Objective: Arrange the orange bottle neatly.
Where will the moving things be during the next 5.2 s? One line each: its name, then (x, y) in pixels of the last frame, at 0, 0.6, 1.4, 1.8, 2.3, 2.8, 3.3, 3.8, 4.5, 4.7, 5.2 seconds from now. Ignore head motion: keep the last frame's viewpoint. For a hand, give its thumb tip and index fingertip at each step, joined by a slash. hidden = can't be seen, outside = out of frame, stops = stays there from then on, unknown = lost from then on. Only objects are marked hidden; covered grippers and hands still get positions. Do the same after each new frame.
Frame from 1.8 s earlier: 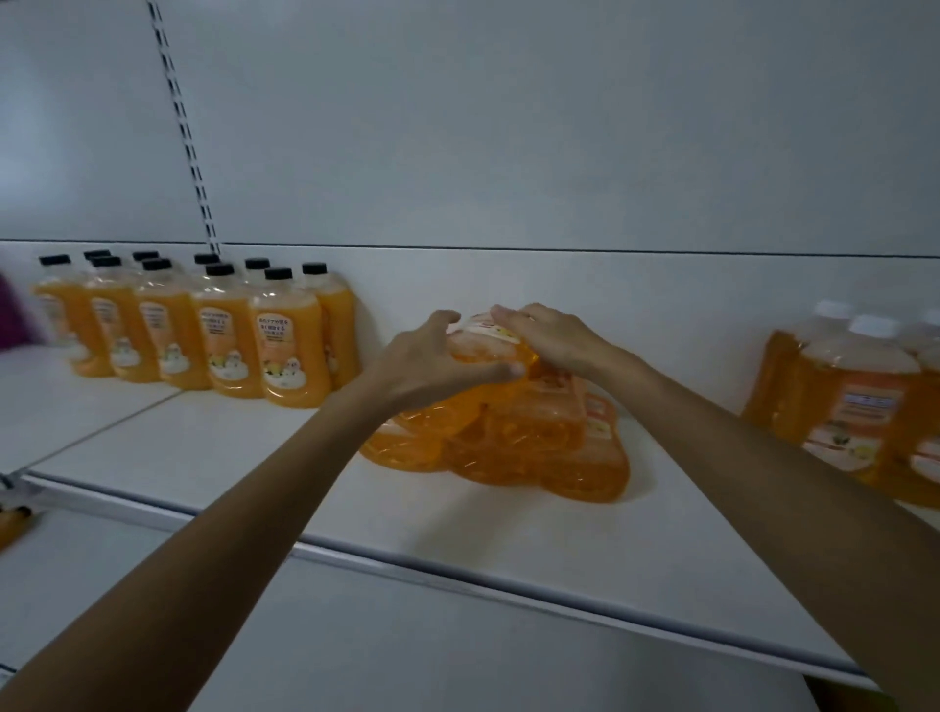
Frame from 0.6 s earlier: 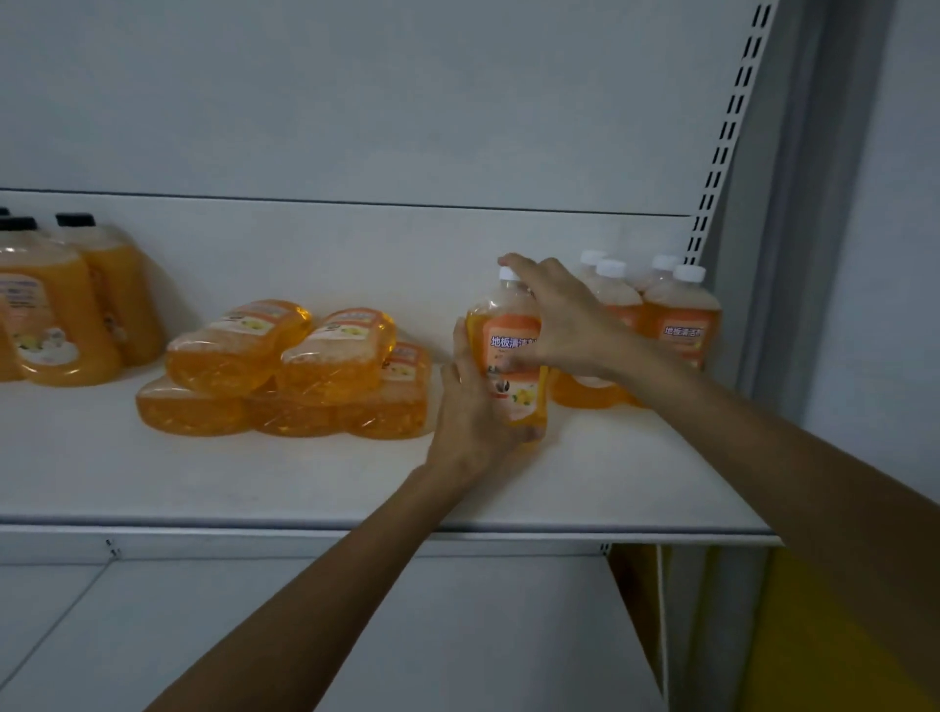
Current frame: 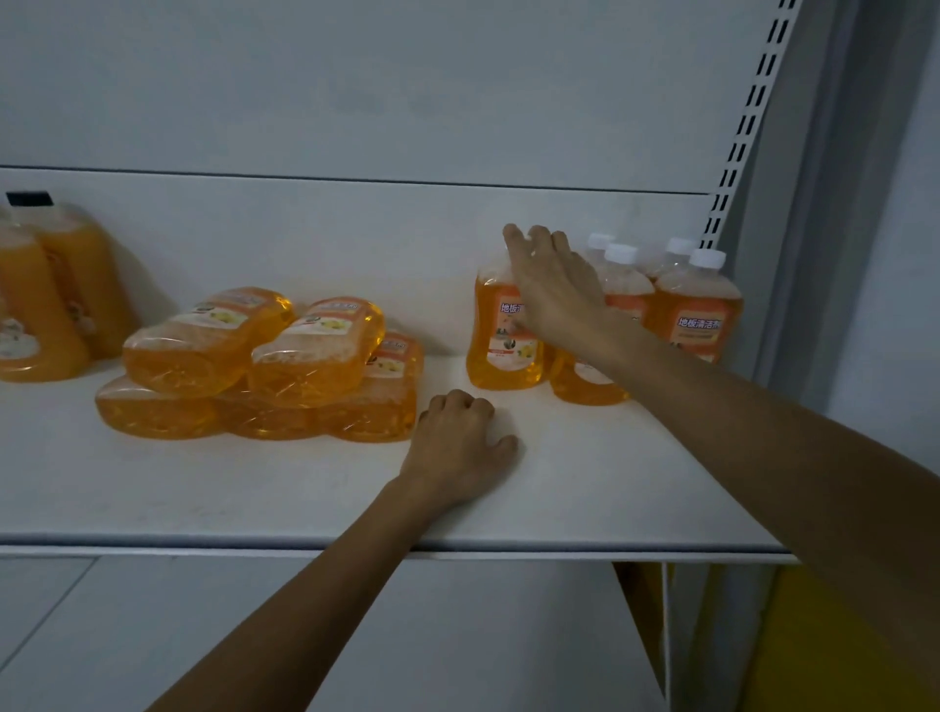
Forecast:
white-capped orange cleaner bottle: (507, 327) (489, 288) stops
white-capped orange cleaner bottle: (319, 351) (319, 351) (344, 335) (403, 285) (517, 359) (525, 336) (520, 326) stops
white-capped orange cleaner bottle: (380, 392) (380, 392) (380, 392) (380, 392) (380, 392) (380, 392) (380, 392) (380, 392) (372, 381) (347, 352) (364, 354)
left hand: (515, 429)/(490, 405) (513, 420)/(514, 386) (380, 382)/(334, 280) (466, 391)/(381, 234) (548, 458)/(494, 311) (511, 430)/(492, 332) (520, 422)/(490, 346) (482, 385)/(474, 330) (387, 416)/(360, 344) (397, 421)/(340, 319) (394, 416)/(344, 312)
right hand: (514, 315)/(507, 222) (495, 299)/(504, 210) (333, 278)/(360, 293) (380, 238)/(410, 149) (506, 347)/(511, 241) (527, 332)/(524, 238) (521, 318)/(522, 228) (487, 275)/(493, 191) (366, 346)/(387, 342) (349, 333)/(378, 277) (376, 369)/(382, 235)

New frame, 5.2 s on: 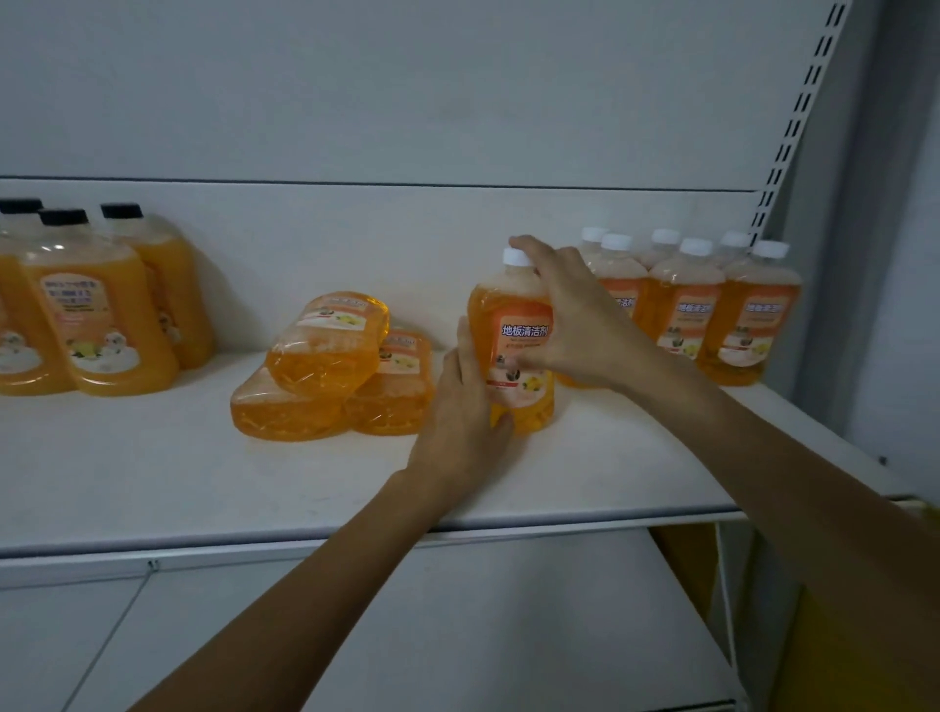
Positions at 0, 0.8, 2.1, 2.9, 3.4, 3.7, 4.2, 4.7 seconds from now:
white-capped orange cleaner bottle: (513, 346) (503, 304) (448, 266) stops
white-capped orange cleaner bottle: (329, 344) (329, 344) (348, 275) (516, 343) (516, 317) (516, 319) (520, 309) (520, 309)
white-capped orange cleaner bottle: (392, 382) (392, 382) (392, 382) (392, 382) (392, 382) (392, 382) (392, 382) (392, 360)
left hand: (512, 406)/(465, 310) (523, 429)/(505, 406) (340, 295)/(331, 280) (511, 414)/(480, 331) (513, 433)/(500, 424) (508, 428)/(504, 420) (397, 401)/(358, 347) (412, 408)/(359, 335)
right hand: (500, 362)/(506, 237) (504, 309)/(507, 220) (328, 257)/(383, 219) (506, 358)/(514, 239) (514, 321)/(526, 219) (511, 325)/(525, 224) (380, 339)/(424, 305) (377, 332)/(406, 310)

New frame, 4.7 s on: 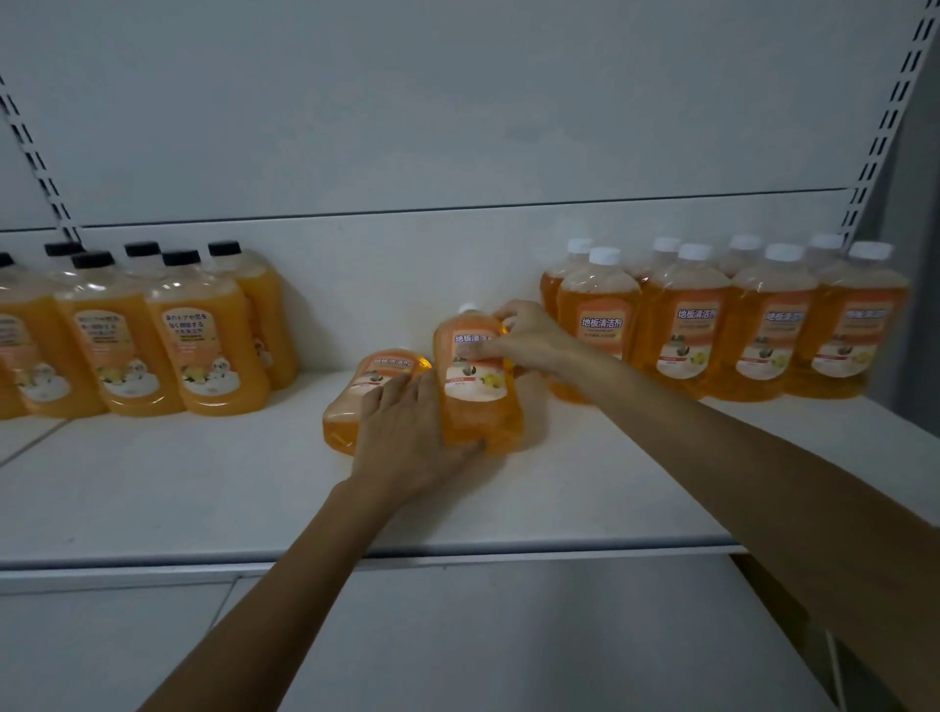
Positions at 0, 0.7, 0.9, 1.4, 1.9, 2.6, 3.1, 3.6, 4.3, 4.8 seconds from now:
white-capped orange cleaner bottle: (476, 380) (511, 355) (508, 342) (502, 324) (494, 307) stops
white-capped orange cleaner bottle: (370, 393) (370, 393) (370, 393) (370, 393) (370, 393) (385, 389) (486, 379) (514, 365) (511, 336) (526, 323)
left hand: (494, 426)/(437, 354) (511, 440)/(481, 388) (505, 434)/(490, 441) (507, 436)/(492, 439) (406, 369)/(373, 348) (408, 388)/(351, 366) (519, 417)/(457, 351) (523, 446)/(479, 419) (521, 446)/(479, 436) (401, 429)/(375, 388)
right hand: (454, 351)/(478, 329) (499, 351)/(491, 249) (501, 335)/(491, 243) (501, 320)/(492, 234) (432, 326)/(442, 285) (376, 361)/(409, 342) (471, 385)/(475, 253) (497, 368)/(517, 251) (492, 341)/(515, 245) (394, 328)/(391, 238)

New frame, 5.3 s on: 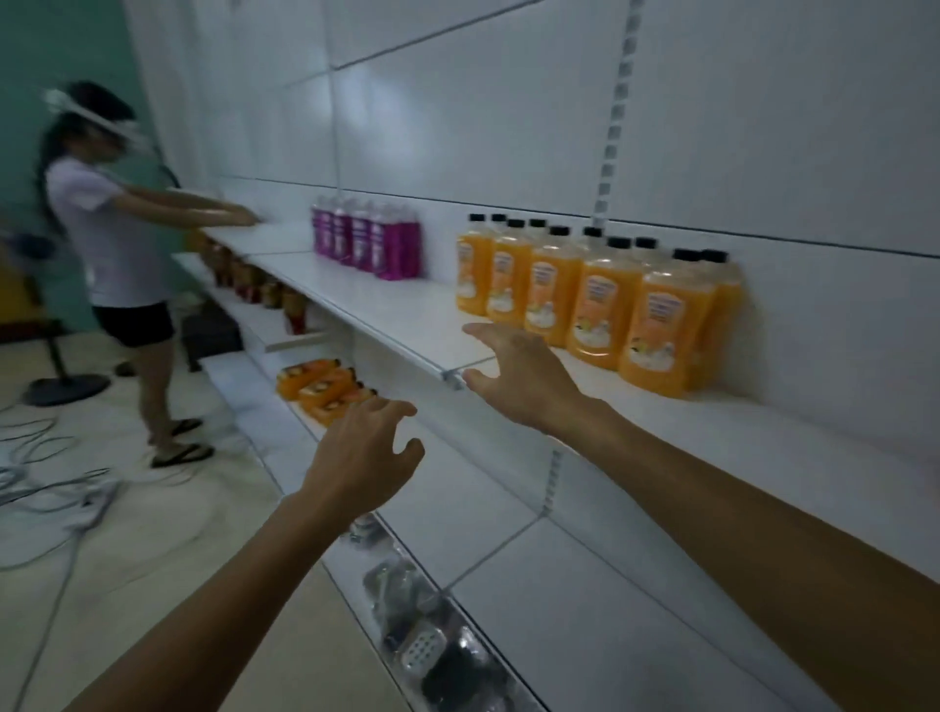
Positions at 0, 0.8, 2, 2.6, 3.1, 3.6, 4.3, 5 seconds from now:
slim black-capped orange bottle: (304, 374) (304, 374) (304, 374) (302, 370) (306, 376) (326, 387) (295, 357) (325, 344)
slim black-capped orange bottle: hidden hidden hidden (277, 382) (307, 367) (331, 381) (320, 390) (320, 390)
slim black-capped orange bottle: (329, 388) (329, 388) (329, 388) (325, 385) (335, 395) (355, 403) (346, 387) (346, 387)
slim black-capped orange bottle: hidden hidden (315, 385) (315, 385) (317, 382) (334, 387) (298, 362) (298, 362)
slim black-capped orange bottle: hidden hidden (310, 403) (310, 403) (316, 406) (342, 419) stops
slim black-capped orange bottle: hidden (340, 407) (340, 407) (332, 396) (342, 396) (353, 400) (337, 379) (337, 379)
left hand: (428, 428)/(422, 392) (228, 395)/(236, 375) (262, 356)/(265, 355) (296, 364)/(298, 367) (303, 374)/(311, 375) (323, 388)/(333, 390) (294, 366)/(307, 360) (292, 392)/(304, 382)
right hand: (464, 365)/(463, 315) (260, 371)/(271, 350) (303, 368)/(323, 366) (314, 372)/(339, 387) (318, 387)/(348, 397) (338, 390)/(372, 414) (300, 361)/(330, 351) (334, 351)/(353, 337)

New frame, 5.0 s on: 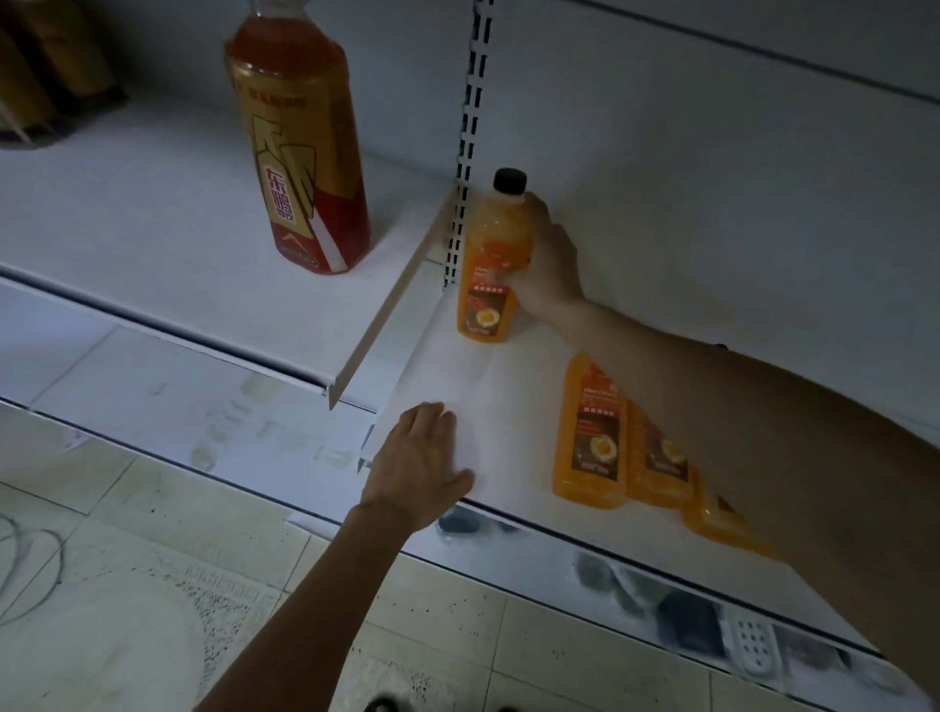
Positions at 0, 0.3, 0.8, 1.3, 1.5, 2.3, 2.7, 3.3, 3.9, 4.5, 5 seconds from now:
slim black-capped orange bottle: (492, 264) (491, 244) (514, 207) stops
slim black-capped orange bottle: (593, 426) (593, 426) (593, 426) (580, 415) (554, 402) (473, 291) (471, 267) stops
slim black-capped orange bottle: (756, 425) (756, 425) (756, 425) (756, 425) (756, 425) (756, 425) (756, 425) (756, 425) (770, 423) (613, 382) (561, 309)
left hand: (482, 458)/(456, 395) (488, 467)/(458, 400) (516, 443)/(480, 405) (624, 480)/(565, 448) (577, 477)/(524, 394) (461, 448)/(434, 388) (459, 449)/(435, 388) (635, 441)/(610, 393) (822, 482)/(727, 419) (599, 453)/(560, 365) (499, 456)/(476, 395)
right hand: (481, 268)/(515, 203) (494, 238)/(517, 181) (550, 315)/(588, 304) (546, 376)/(586, 352) (542, 363)/(590, 308) (476, 297)/(487, 209) (477, 288)/(489, 190) (674, 316)/(725, 263) (741, 398)/(751, 371) (587, 394)/(628, 305) (542, 325)/(587, 248)

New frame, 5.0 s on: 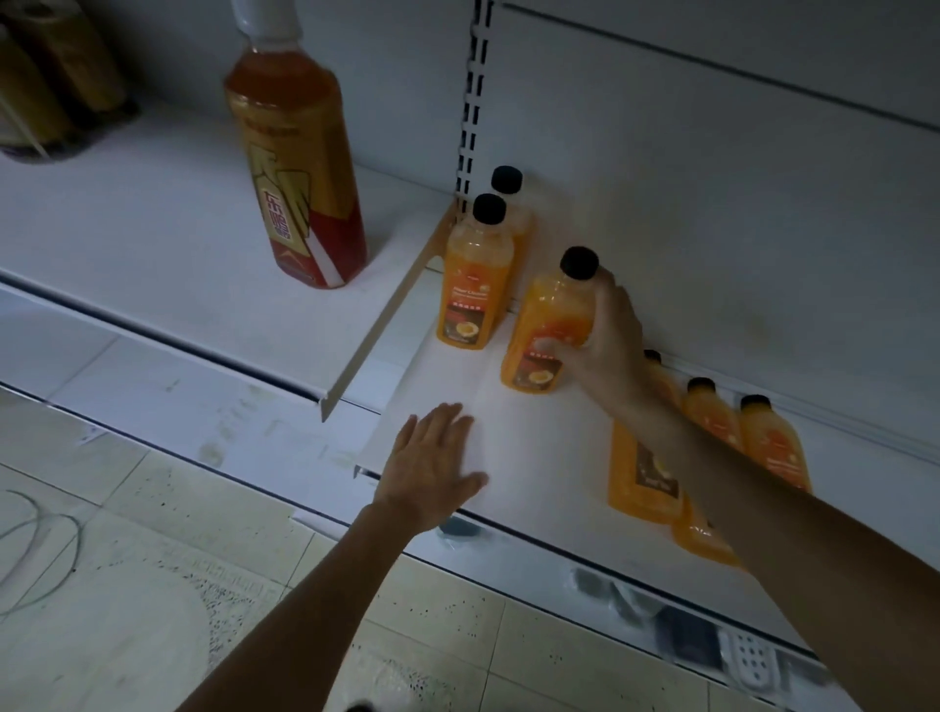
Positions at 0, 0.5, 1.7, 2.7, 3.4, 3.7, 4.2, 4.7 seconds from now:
slim black-capped orange bottle: (549, 326) (543, 270) (563, 249) stops
slim black-capped orange bottle: (648, 448) (648, 448) (623, 425) (536, 382) (527, 300) stops
slim black-capped orange bottle: (709, 462) (709, 462) (709, 462) (709, 462) (709, 462) (709, 462) (722, 479) (718, 458)
left hand: (489, 466)/(470, 404) (488, 465)/(470, 401) (666, 514)/(591, 452) (506, 490)/(480, 426) (499, 486)/(480, 420) (509, 459)/(490, 428) (747, 511)/(688, 454) (748, 534)/(681, 448)
right hand: (534, 339)/(580, 264) (534, 276)/(585, 218) (627, 394)/(646, 350) (534, 387)/(567, 303) (528, 299)/(567, 214) (564, 312)/(604, 218) (703, 427)/(724, 385) (687, 441)/(726, 378)

